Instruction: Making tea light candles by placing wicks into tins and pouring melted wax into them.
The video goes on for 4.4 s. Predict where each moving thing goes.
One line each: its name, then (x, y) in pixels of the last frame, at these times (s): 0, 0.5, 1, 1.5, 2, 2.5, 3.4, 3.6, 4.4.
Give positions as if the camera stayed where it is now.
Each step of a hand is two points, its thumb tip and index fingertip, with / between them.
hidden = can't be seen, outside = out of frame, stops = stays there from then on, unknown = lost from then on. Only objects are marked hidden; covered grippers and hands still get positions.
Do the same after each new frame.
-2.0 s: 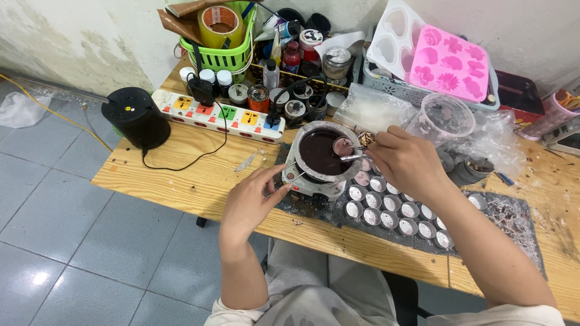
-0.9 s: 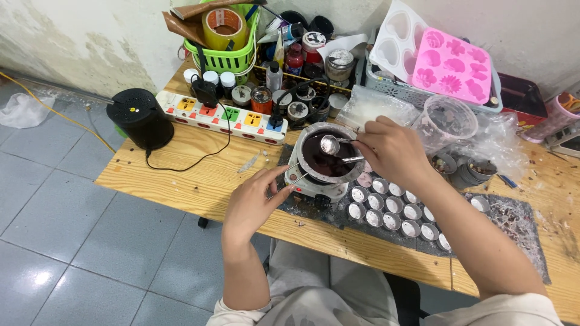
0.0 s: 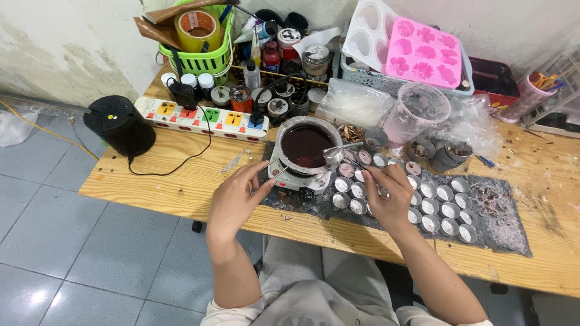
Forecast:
metal spoon: (344, 147) (344, 147) (344, 147) (344, 147) (344, 147) (344, 147) (327, 138) (326, 141) (326, 135)
metal tweezers: (359, 166) (358, 165) hidden hidden hidden (384, 179) hidden hidden (376, 178)
left hand: (274, 185)/(266, 163) (275, 186)/(266, 164) (273, 184)/(263, 163) (268, 172)/(249, 153) (254, 172)/(239, 157) (244, 167)/(255, 165) (245, 169)/(256, 167) stops
right hand: (364, 172)/(366, 167) (365, 172)/(365, 166) (460, 171)/(462, 166) (459, 178)/(453, 176) (457, 176)/(451, 174) (384, 188)/(390, 180) (338, 137)/(332, 135) (343, 126)/(332, 133) (343, 136)/(337, 134)

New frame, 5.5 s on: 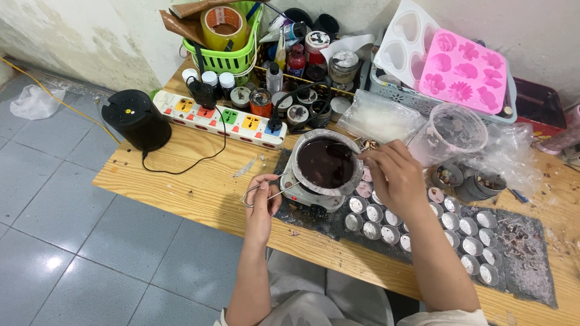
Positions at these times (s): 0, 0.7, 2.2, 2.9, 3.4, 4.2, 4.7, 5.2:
metal spoon: (352, 156) (344, 156) (355, 154) (341, 140) (331, 141) (333, 128) (327, 127) (319, 121)
metal tweezers: (402, 213) (402, 213) (402, 213) (402, 213) (399, 205) (373, 178) (362, 172) (371, 175)
small metal tea light tin: hidden (317, 163) (331, 167) (325, 167) (322, 161) (327, 161) (330, 162) (340, 164)
left hand: (264, 182)/(277, 180) (265, 182)/(277, 180) (237, 191)/(204, 165) (352, 132)/(346, 132) (348, 123)/(341, 125) (342, 115)/(339, 118) (334, 113)/(330, 117) (326, 105)/(323, 110)
right hand: (368, 157)/(362, 156) (385, 139)/(370, 143) (393, 124)/(379, 135) (371, 110)/(372, 105) (401, 217)/(408, 207) (382, 188)/(382, 182) (364, 176)/(366, 174) (370, 177)/(373, 174)

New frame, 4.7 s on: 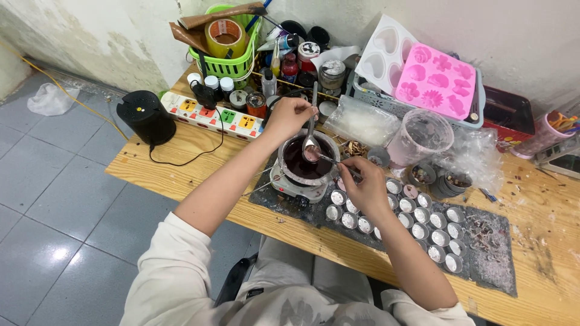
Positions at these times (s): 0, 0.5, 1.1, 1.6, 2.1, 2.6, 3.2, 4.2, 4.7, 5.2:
metal spoon: (312, 123) (304, 118) (311, 133) (313, 138) (314, 139) (314, 139) (306, 140) (281, 141) (280, 146) (280, 146)
metal tweezers: (339, 163) (345, 165) (346, 168) (345, 173) (345, 178) (347, 170) (340, 151) (341, 154) (353, 171) (360, 181)
small metal tea light tin: (312, 154) (318, 154) (319, 160) (317, 163) (317, 167) (324, 157) (321, 166) (322, 164) (326, 167) (333, 170)
left hand: (316, 110)/(314, 114) (308, 102)/(306, 107) (322, 111)/(319, 109) (325, 120)/(322, 115) (325, 118)/(322, 115) (327, 123)/(324, 120) (317, 121)/(314, 117) (292, 135)/(285, 134) (272, 156)/(260, 143) (275, 188)/(263, 168)
right hand: (341, 167)/(343, 165) (345, 167)/(348, 164) (345, 171)/(348, 170) (343, 175)/(346, 173) (344, 179)/(347, 178) (347, 174)/(350, 173) (342, 156)/(348, 151) (344, 158)/(346, 153) (357, 176)/(362, 175) (361, 184)/(367, 183)

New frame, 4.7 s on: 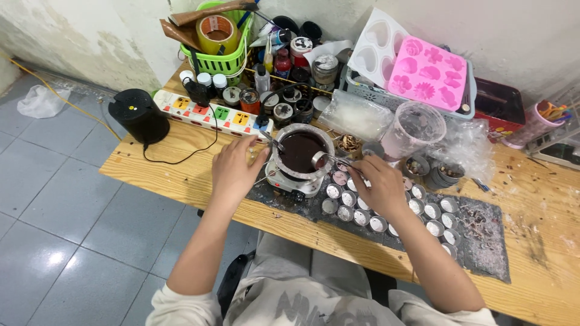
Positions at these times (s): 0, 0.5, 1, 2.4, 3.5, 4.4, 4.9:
metal spoon: (272, 140) (272, 140) (272, 140) (272, 140) (272, 140) (325, 142) (327, 144)
metal tweezers: (346, 164) (354, 173) (351, 173) hidden (421, 214) stops
left hand: (266, 151)/(254, 138) (270, 182)/(257, 163) (264, 179)/(246, 160) (241, 170)/(244, 168) (249, 170)/(259, 170) (257, 175)/(263, 172) (266, 178)/(268, 173)
right hand: (351, 169)/(356, 167) (355, 176)/(360, 175) (352, 176)/(356, 175) (466, 218)/(465, 216) (366, 180)/(373, 164) (327, 131)/(330, 132) (344, 134)/(337, 139)

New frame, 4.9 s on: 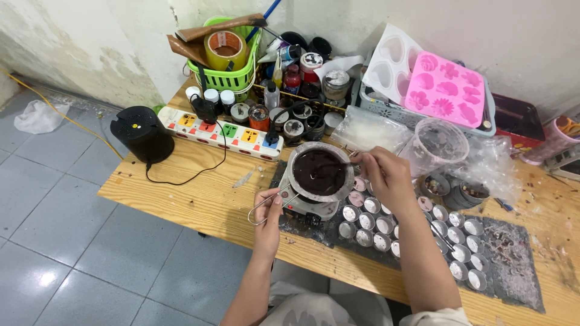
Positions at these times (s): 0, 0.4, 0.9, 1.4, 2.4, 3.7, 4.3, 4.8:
metal spoon: (345, 164) (346, 165) (345, 158) (334, 177) (332, 168) (333, 172) (335, 176) (347, 165)
right hand: (365, 154)/(357, 159) (360, 152)/(351, 159) (381, 144)/(367, 151) (345, 177)/(339, 177) (345, 172)/(340, 167) (351, 171)/(343, 173) (352, 171)/(345, 174) (359, 157)/(350, 164)

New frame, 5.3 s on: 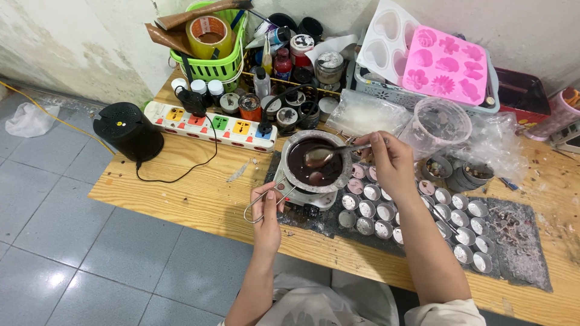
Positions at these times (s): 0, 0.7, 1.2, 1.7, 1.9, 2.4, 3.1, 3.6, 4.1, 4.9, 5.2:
metal tweezers: (444, 220) (444, 220) (444, 220) (440, 213) (462, 215) (572, 258) stops
small metal tea light tin: (482, 262) (482, 262) (482, 262) (482, 262) (482, 262) (482, 262) hidden hidden hidden (487, 259) (462, 252)
left hand: (271, 194)/(276, 188) (273, 195)/(277, 188) (283, 204)/(281, 191) (356, 248)/(352, 236) (406, 257)/(400, 246) (445, 260)/(451, 247) (466, 259)/(468, 254) (479, 224)/(486, 221) (466, 247)/(465, 243) (453, 242)/(455, 233) (438, 239)/(441, 237)
right hand: (374, 134)/(358, 142) (360, 142)/(348, 147) (467, 193)/(471, 175) (437, 221)/(447, 218) (453, 221)/(462, 220) (544, 260)/(556, 263) (492, 254)/(501, 246) (486, 253)/(498, 249) (487, 252)/(503, 242) (464, 262)/(471, 252) (460, 267)/(466, 260)

